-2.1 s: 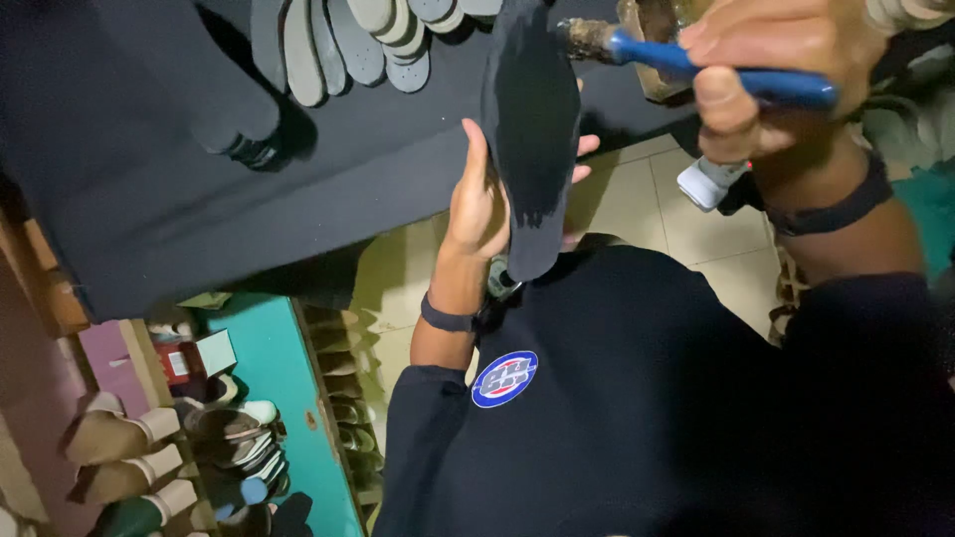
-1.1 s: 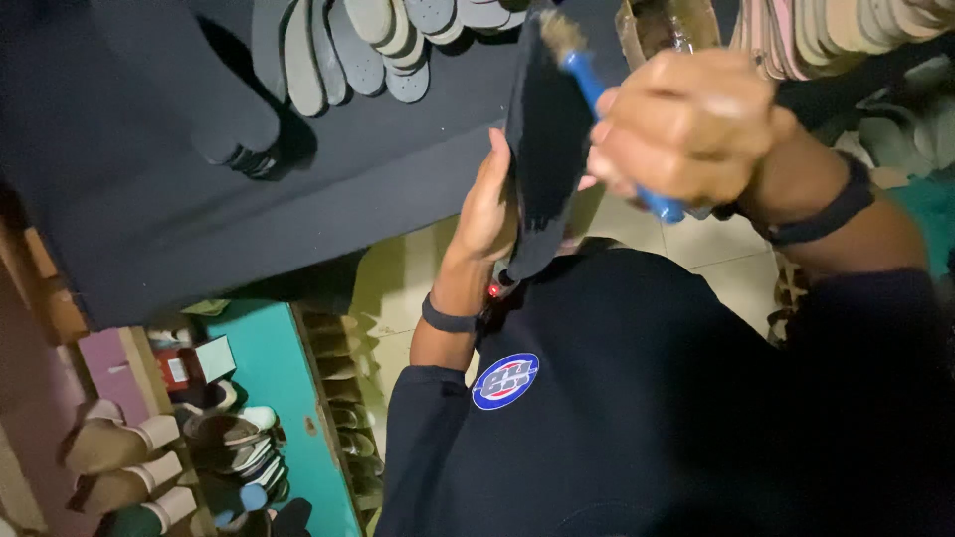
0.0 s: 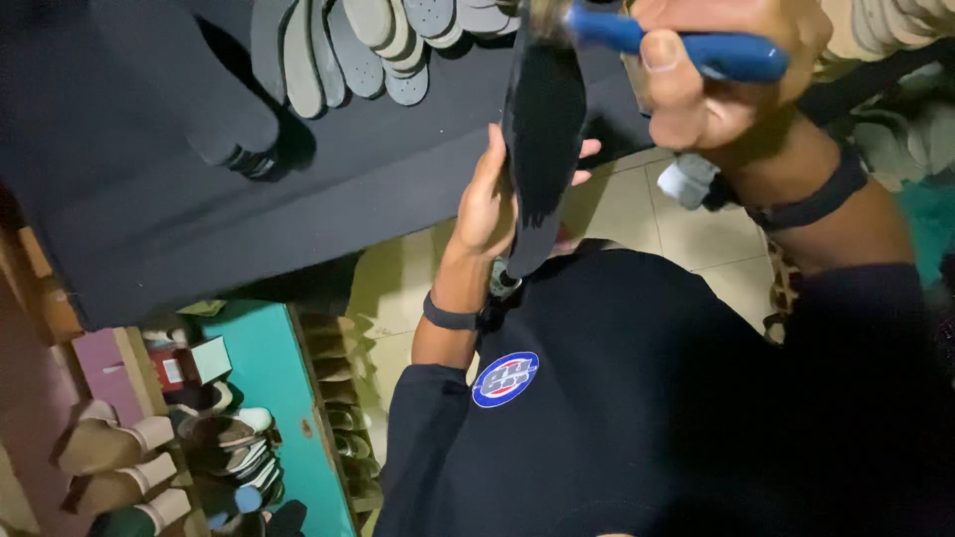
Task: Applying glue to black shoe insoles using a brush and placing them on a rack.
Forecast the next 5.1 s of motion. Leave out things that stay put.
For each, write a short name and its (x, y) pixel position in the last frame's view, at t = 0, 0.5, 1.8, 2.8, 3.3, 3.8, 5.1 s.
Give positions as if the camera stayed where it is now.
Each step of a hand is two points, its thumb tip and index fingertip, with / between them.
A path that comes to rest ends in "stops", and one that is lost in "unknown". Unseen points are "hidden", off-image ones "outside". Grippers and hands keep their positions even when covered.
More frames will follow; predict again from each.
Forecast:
black shoe insole: (543, 127) (534, 124) (538, 119) (549, 113) (543, 95) (506, 64) (473, 35)
blue-handled glue brush: (654, 40) (634, 54) (652, 66) (656, 83) (654, 66) (580, 258) (601, 104)
left hand: (492, 128)/(566, 111) (476, 126)/(558, 116) (478, 107)/(559, 83) (488, 80)/(576, 43) (489, 98)/(582, 85) (451, 84)/(535, 36) (414, 67)/(526, 31)
right hand: (652, 30)/(654, 23) (636, 60)/(637, 51) (667, 56)/(665, 37) (659, 68)/(667, 61) (659, 67)/(675, 54) (571, 292)/(579, 278) (608, 120)/(624, 83)

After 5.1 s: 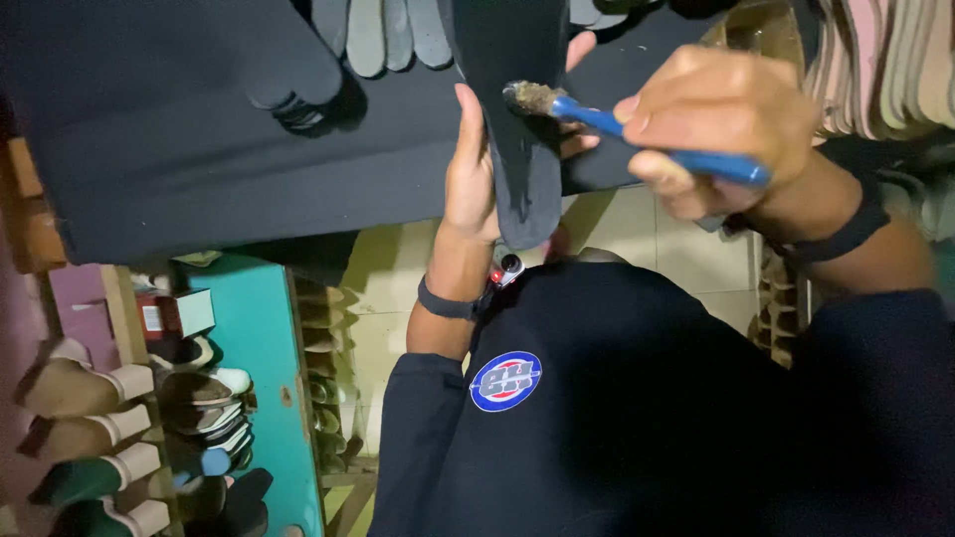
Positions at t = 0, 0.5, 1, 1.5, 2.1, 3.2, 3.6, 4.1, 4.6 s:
black shoe insole: (512, 63) (490, 50) (484, 48) (469, 40) (464, 39) (514, 33) (553, 48) (539, 53) (583, 73)
blue-handled glue brush: (630, 131) (615, 234) (591, 149) (623, 173) (587, 174) (639, 226) (664, 178) (607, 256) (691, 170)
left hand: (454, 86)/(562, 64) (427, 72)/(528, 24) (428, 78)/(525, 16) (409, 69)/(508, 10) (398, 59)/outside (459, 70)/(546, 23) (495, 80)/(580, 46) (480, 67)/(566, 37) (526, 83)/(608, 62)
right hand: (635, 147)/(654, 114) (612, 255)/(618, 237) (588, 211)/(603, 179) (634, 189)/(632, 181) (581, 229)/(596, 198) (624, 245)/(639, 229) (672, 179)/(670, 164) (597, 297)/(608, 278) (720, 180)/(716, 146)

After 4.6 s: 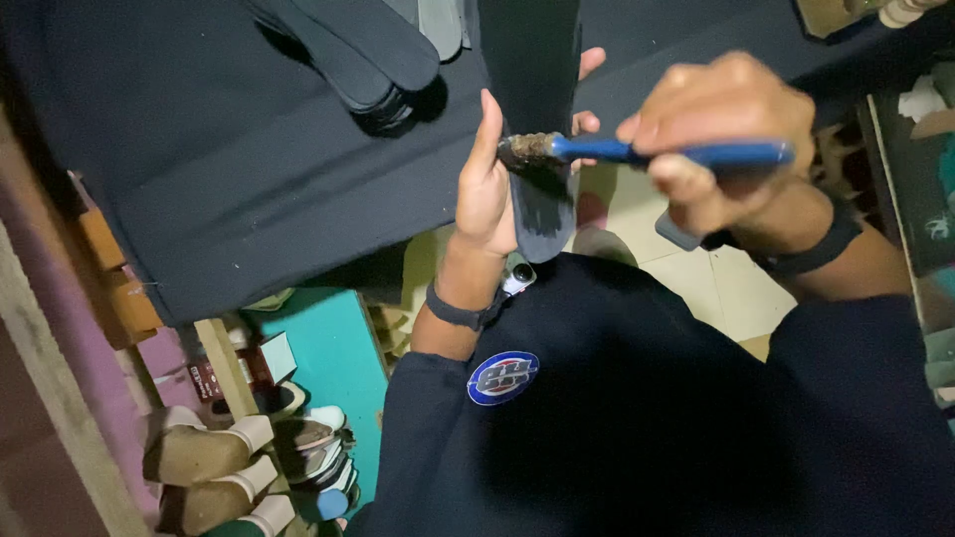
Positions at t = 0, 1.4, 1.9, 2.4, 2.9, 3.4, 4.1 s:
black shoe insole: (531, 72) (495, 73) (514, 62) (508, 71) (489, 91) (475, 81) (474, 86)
blue-handled glue brush: (642, 152) (644, 209) (655, 184) (666, 250) (653, 200) (649, 255) (685, 174)
left hand: (477, 92)/(555, 57) (470, 110)/(544, 50) (472, 94)/(550, 38) (459, 111)/(561, 74) (450, 124)/(543, 81) (434, 124)/(523, 72) (434, 123)/(520, 71)
right hand: (671, 157)/(664, 124) (643, 230)/(653, 199) (665, 210)/(680, 177) (668, 264)/(676, 246) (657, 241)/(672, 210) (640, 267)/(651, 250) (692, 169)/(697, 153)

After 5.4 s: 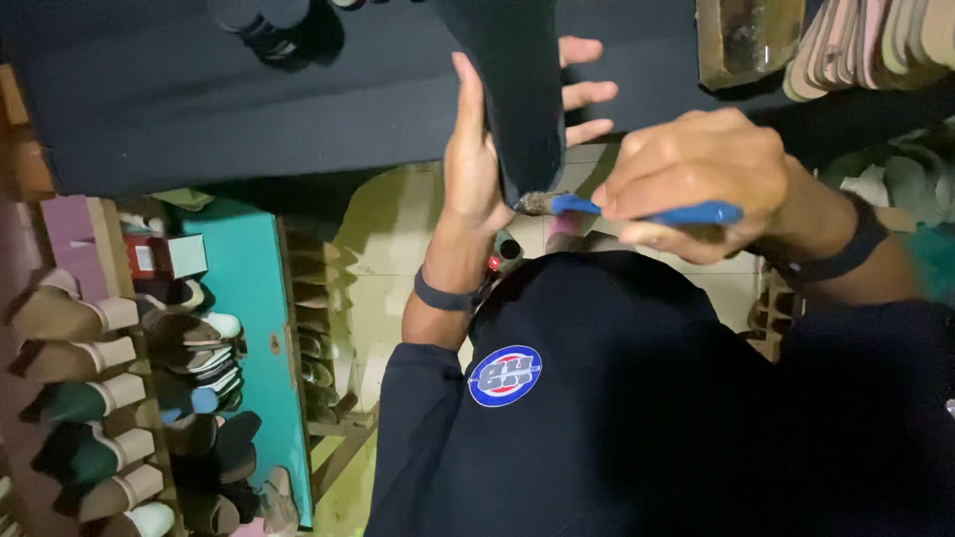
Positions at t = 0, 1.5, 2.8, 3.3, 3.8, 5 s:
black shoe insole: (510, 42) (469, 49) (521, 74) (600, 88) (734, 159) (934, 228)
blue-handled glue brush: (627, 210) (649, 241) (720, 75) (689, 80) stops
left hand: (449, 59)/(563, 41) (441, 81)/(539, 38) (486, 122)/(571, 100) (556, 118)/(616, 100) (740, 178)/(783, 181) outside
right hand: (615, 238)/(616, 212) (651, 254)/(665, 242) (713, 110)/(741, 79) (675, 173)/(677, 136) (759, 292)/(800, 250) (947, 350)/outside

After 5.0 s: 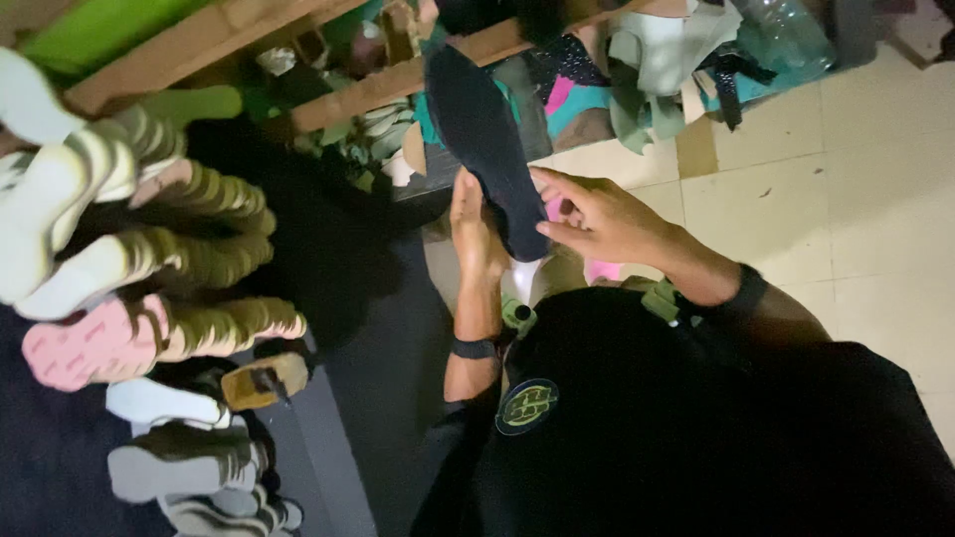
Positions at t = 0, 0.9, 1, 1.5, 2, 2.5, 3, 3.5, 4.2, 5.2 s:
black shoe insole: (485, 142) (544, 45) (545, 45) (548, 23) (544, 13) (553, 9) (547, 28) (547, 28) hidden hidden
left hand: (470, 178)/(479, 154) (519, 36)/(518, 30) (519, 33)/(519, 31) (542, 28)/(534, 19) (541, 26)/(540, 25) (548, 19)/(547, 19) (540, 40)/(538, 29) (459, 225)/(460, 208) outside outside
right hand: (543, 231)/(532, 168) (562, 84)/(576, 34) (560, 82)/(570, 32) (563, 90)/(575, 38) (565, 85)/(575, 53) (569, 78)/(579, 23) (579, 83)/(585, 37) (554, 186)/(535, 163) (472, 534)/(446, 531) outside

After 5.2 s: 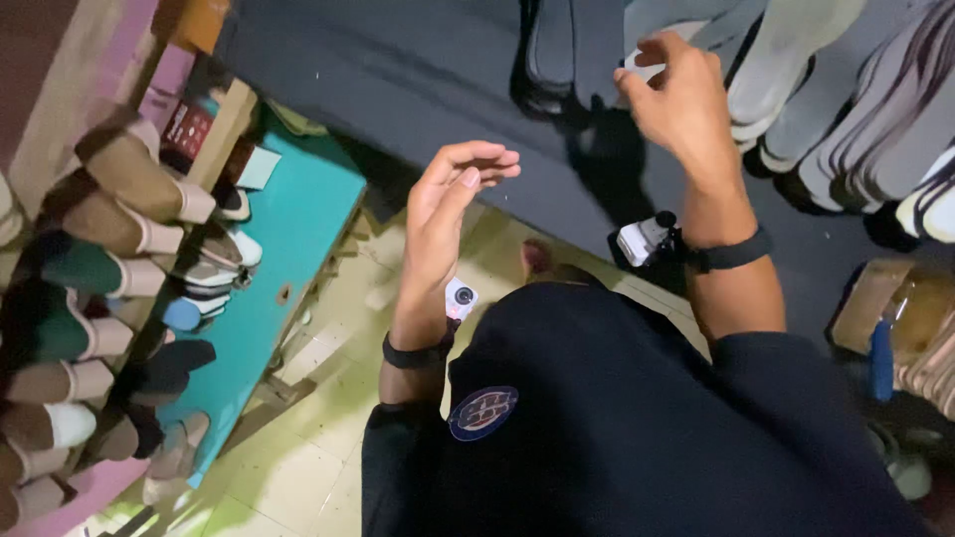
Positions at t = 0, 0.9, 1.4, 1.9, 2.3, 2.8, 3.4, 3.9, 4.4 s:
blue-handled glue brush: (882, 351) (882, 351) (882, 351) (882, 351) outside outside outside outside outside
black shoe insole: (589, 30) (611, 63) (608, 176) (767, 297) (836, 313) (843, 316) (863, 323) (888, 333) (915, 332)
left hand: (474, 170)/(497, 148) (513, 124)/(524, 77) (602, 172)/(655, 155) (746, 277)/(784, 279) (819, 300)/(843, 296) (825, 301)/(853, 306) (851, 312)/(872, 309) (870, 324)/(895, 324) (886, 309)/(929, 325)
right hand: (625, 71)/(643, 42) (645, 114)/(654, 102) (640, 273)/(637, 257) (908, 396)/outside outside outside outside outside outside

